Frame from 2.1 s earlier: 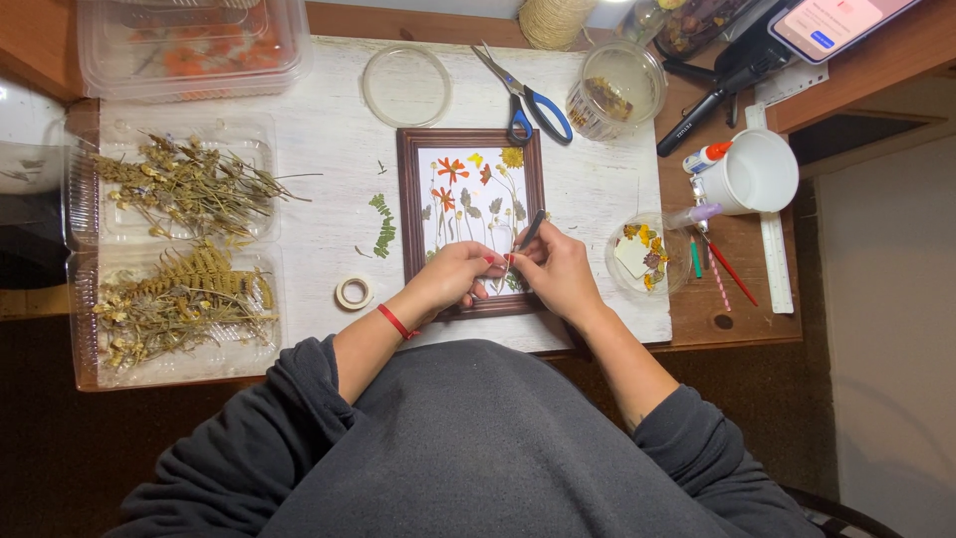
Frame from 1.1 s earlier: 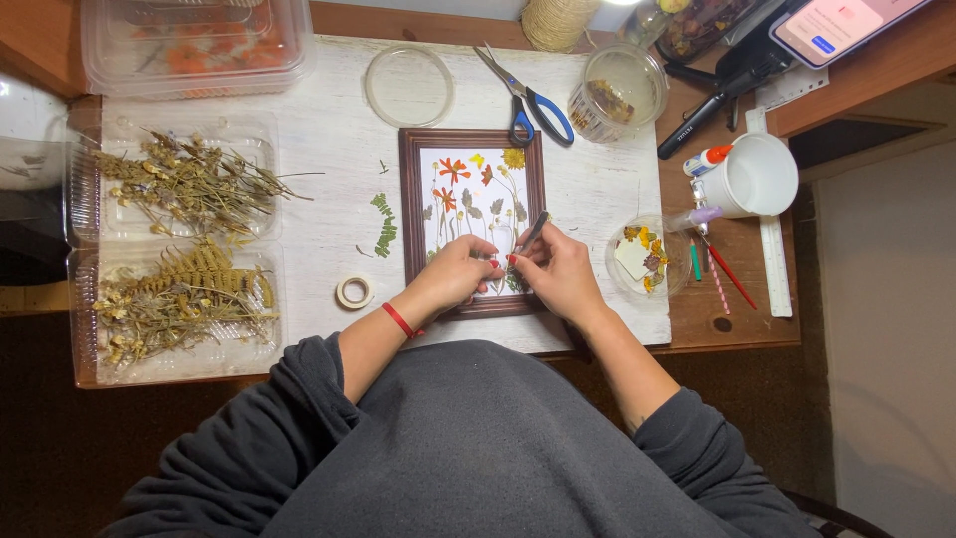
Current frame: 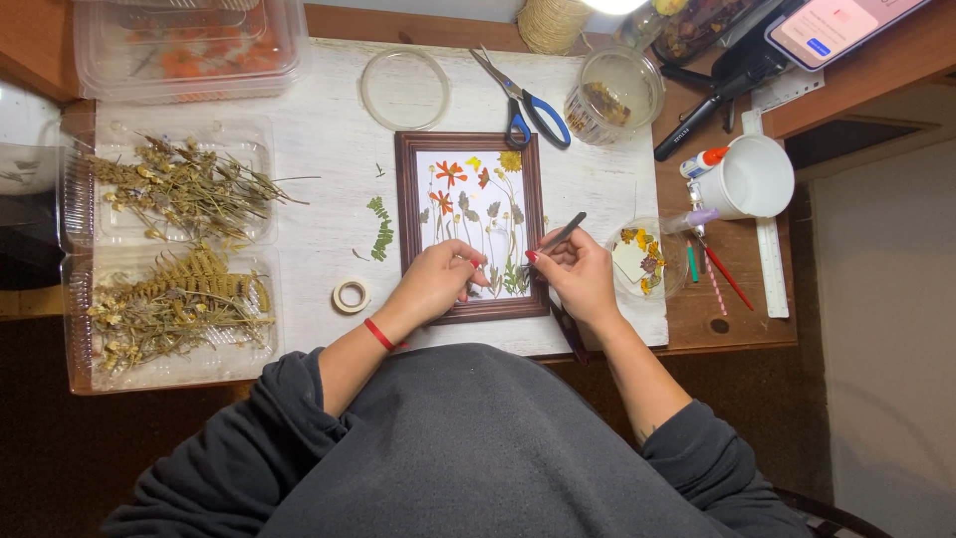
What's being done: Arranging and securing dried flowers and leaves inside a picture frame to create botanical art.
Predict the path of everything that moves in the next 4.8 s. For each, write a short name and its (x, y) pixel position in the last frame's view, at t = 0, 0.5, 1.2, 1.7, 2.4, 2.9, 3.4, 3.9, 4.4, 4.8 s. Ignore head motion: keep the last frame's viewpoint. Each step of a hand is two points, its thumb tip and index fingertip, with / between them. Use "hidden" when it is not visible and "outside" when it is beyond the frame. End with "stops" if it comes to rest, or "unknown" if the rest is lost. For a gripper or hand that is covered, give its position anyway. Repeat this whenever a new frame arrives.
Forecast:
metal tweezers: (559, 238) (549, 234) (527, 246) (534, 247) (538, 249) (526, 256) (528, 255) stops
left hand: (468, 265)/(480, 261) (469, 276)/(477, 273) (476, 280)/(480, 272) (477, 285)/(480, 274) (480, 278)/(484, 266) (480, 278)/(484, 266) (481, 282)/(486, 273) (479, 291)/(506, 265) (489, 297)/(506, 267) (494, 309)/(504, 267)
right hand: (534, 258)/(541, 247) (526, 251)/(534, 240) (526, 260)/(512, 243) (531, 263)/(518, 250) (535, 259)/(522, 246) (525, 272)/(525, 266) (527, 269)/(513, 254) stops

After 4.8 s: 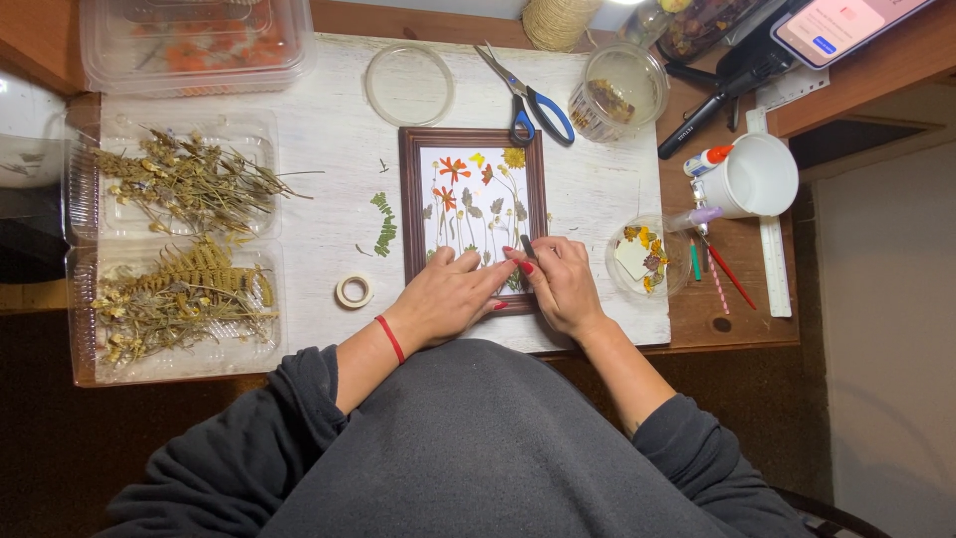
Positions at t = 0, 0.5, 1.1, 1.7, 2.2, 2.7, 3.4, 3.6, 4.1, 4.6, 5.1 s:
metal tweezers: (527, 247) (522, 239) (516, 236) (545, 239) (525, 275) (516, 278) (546, 256) (555, 249) (543, 242) (547, 245) (556, 245)
left hand: (498, 306)/(509, 264) (498, 306)/(511, 262) (496, 305)/(509, 261) (497, 301)/(509, 253) (498, 299)/(512, 249) (487, 286)/(509, 241) (477, 272)/(499, 240) (467, 285)/(493, 263) (466, 285)/(494, 268) (464, 285)/(496, 268) (467, 282)/(501, 261)
right hand: (525, 264)/(519, 249) (523, 253)/(527, 247) (520, 251)/(525, 243) (540, 257)/(523, 248) (532, 281)/(522, 280) (516, 295)/(521, 286) (542, 261)/(532, 267) (534, 257)/(527, 254) (520, 256)/(523, 253) (523, 257)/(525, 254) (531, 254)/(539, 249)

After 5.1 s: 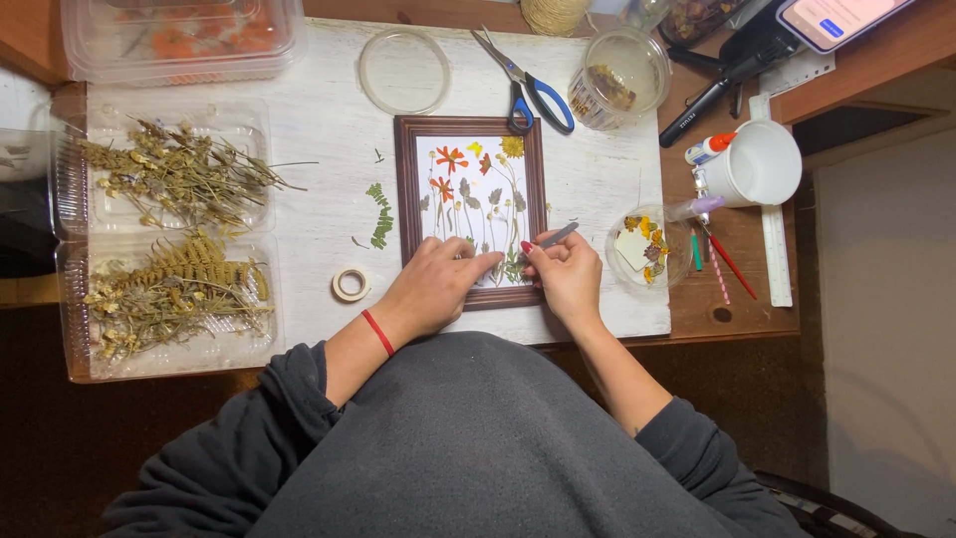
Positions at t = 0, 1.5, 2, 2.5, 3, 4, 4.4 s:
metal tweezers: (553, 238) (571, 247) (544, 260) (515, 273) (511, 284) (561, 226) (443, 166)
left hand: (462, 276)/(497, 255) (481, 280)/(509, 235) (457, 274)/(487, 227) (444, 272)/(474, 220) (398, 281)/(415, 228) (335, 274)/(328, 229) (380, 283)/(379, 245)
right hand: (528, 247)/(535, 242) (548, 253)/(553, 247) (529, 273)/(515, 255) (511, 290)/(508, 270) (509, 296)/(496, 274) (540, 242)/(521, 250) (437, 186)/(435, 177)

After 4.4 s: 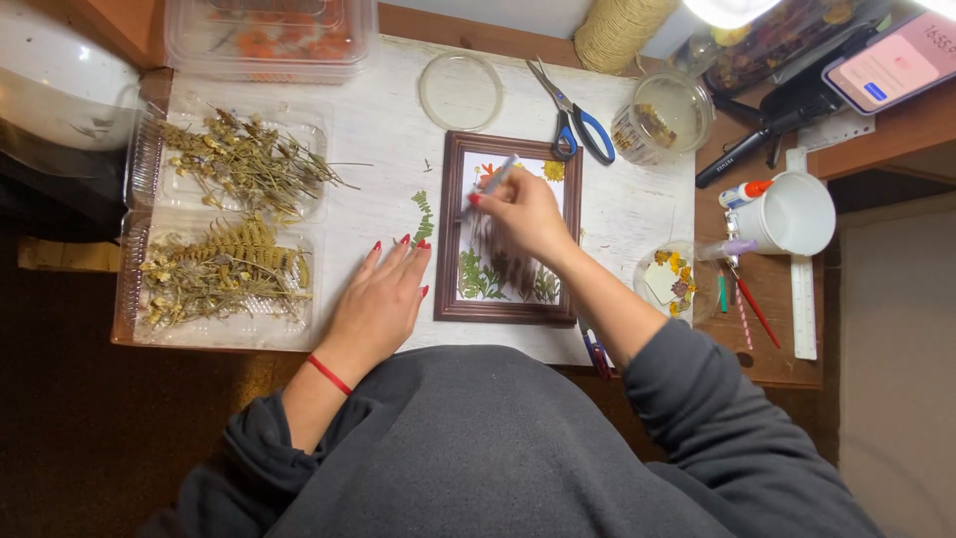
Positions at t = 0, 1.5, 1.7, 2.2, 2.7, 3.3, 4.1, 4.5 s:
metal tweezers: (493, 182) (509, 149) (572, 155) (608, 223) (584, 239) (582, 213) (562, 256) (553, 253)
green fern sprig: (424, 217) (485, 196) (536, 204) (559, 249) (518, 254) (482, 254) (465, 251) (464, 252)
left hand: (420, 286)/(424, 250) (433, 291)/(441, 268) (461, 305)/(468, 285) (511, 294)/(518, 277) (527, 276)/(534, 264) (484, 265)/(495, 255) (470, 264)/(482, 255) (470, 265)/(482, 256)
right hand: (485, 200)/(483, 192) (497, 171)/(497, 164) (558, 177)/(557, 165) (584, 235)/(590, 225) (564, 250)/(570, 236) (568, 220)/(576, 217) (562, 270)/(554, 248) (552, 269)/(548, 250)

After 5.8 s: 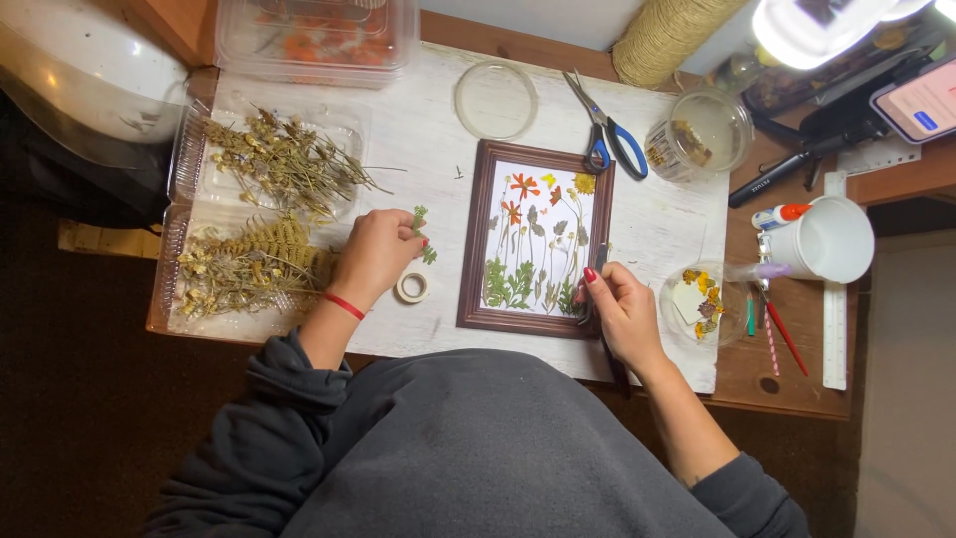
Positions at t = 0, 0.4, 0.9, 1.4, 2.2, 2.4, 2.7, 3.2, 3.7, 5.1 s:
metal tweezers: (599, 265) (622, 309) (646, 327) (654, 327) stops
green fern sprig: (423, 235) (443, 230) stops
small roll of white tape: (412, 287) (412, 287) (432, 288) (434, 287) (526, 382) (524, 386) (521, 389) (520, 387) (520, 383) (521, 371)
purple thread snips: (615, 368) (615, 368) (615, 368) (615, 368) (615, 368) (615, 368) (615, 368) (615, 368) (615, 368) (634, 353)
left hand: (422, 238)/(419, 225) (426, 314)/(422, 284) (440, 316)/(439, 270) (443, 307)/(442, 279) (543, 406)/(551, 361) (542, 411)/(550, 370) (541, 419)/(551, 380) (537, 414)/(551, 377) (537, 410)/(548, 372) (531, 388)/(539, 365)
right hand: (591, 274)/(585, 288) (614, 321)/(616, 323) (648, 338)/(654, 341) (649, 343)/(656, 338) (560, 396)/(560, 375) (555, 401)/(555, 383) (551, 401)/(558, 391) (549, 403)/(553, 392) (543, 396)/(548, 385) (633, 361)/(639, 345)

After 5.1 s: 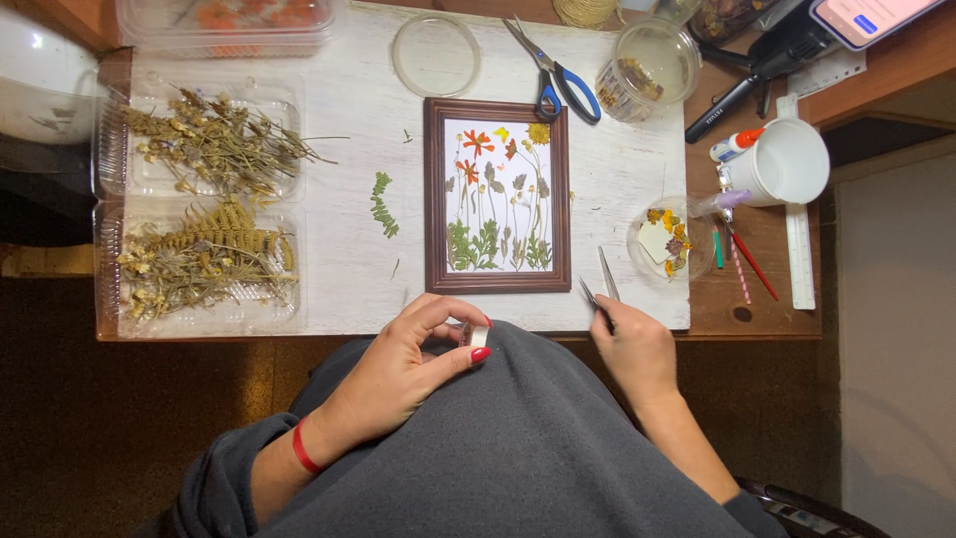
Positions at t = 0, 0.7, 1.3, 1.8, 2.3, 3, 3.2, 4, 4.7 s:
small roll of white tape: (474, 338) (468, 330) (471, 328) (469, 329) (467, 322) (372, 273) (377, 284) stops
purple thread snips: (596, 305) (515, 329) (496, 323) (484, 326) (498, 320) (593, 271) (587, 277) stops
left hand: (482, 353)/(489, 329) (472, 345)/(481, 323) (474, 346)/(484, 320) (474, 347)/(481, 322) (467, 345)/(479, 306) (392, 297)/(402, 253) (411, 292)/(415, 259) (462, 359)/(507, 323) (458, 352)/(500, 322)
right hand: (597, 312)/(601, 297) (522, 329)/(525, 320) (507, 324)/(516, 318) (495, 323)/(508, 316) (503, 326)/(513, 312) (584, 291)/(606, 255) (583, 295)/(605, 253) (512, 341)/(534, 313) (510, 336)/(537, 321)

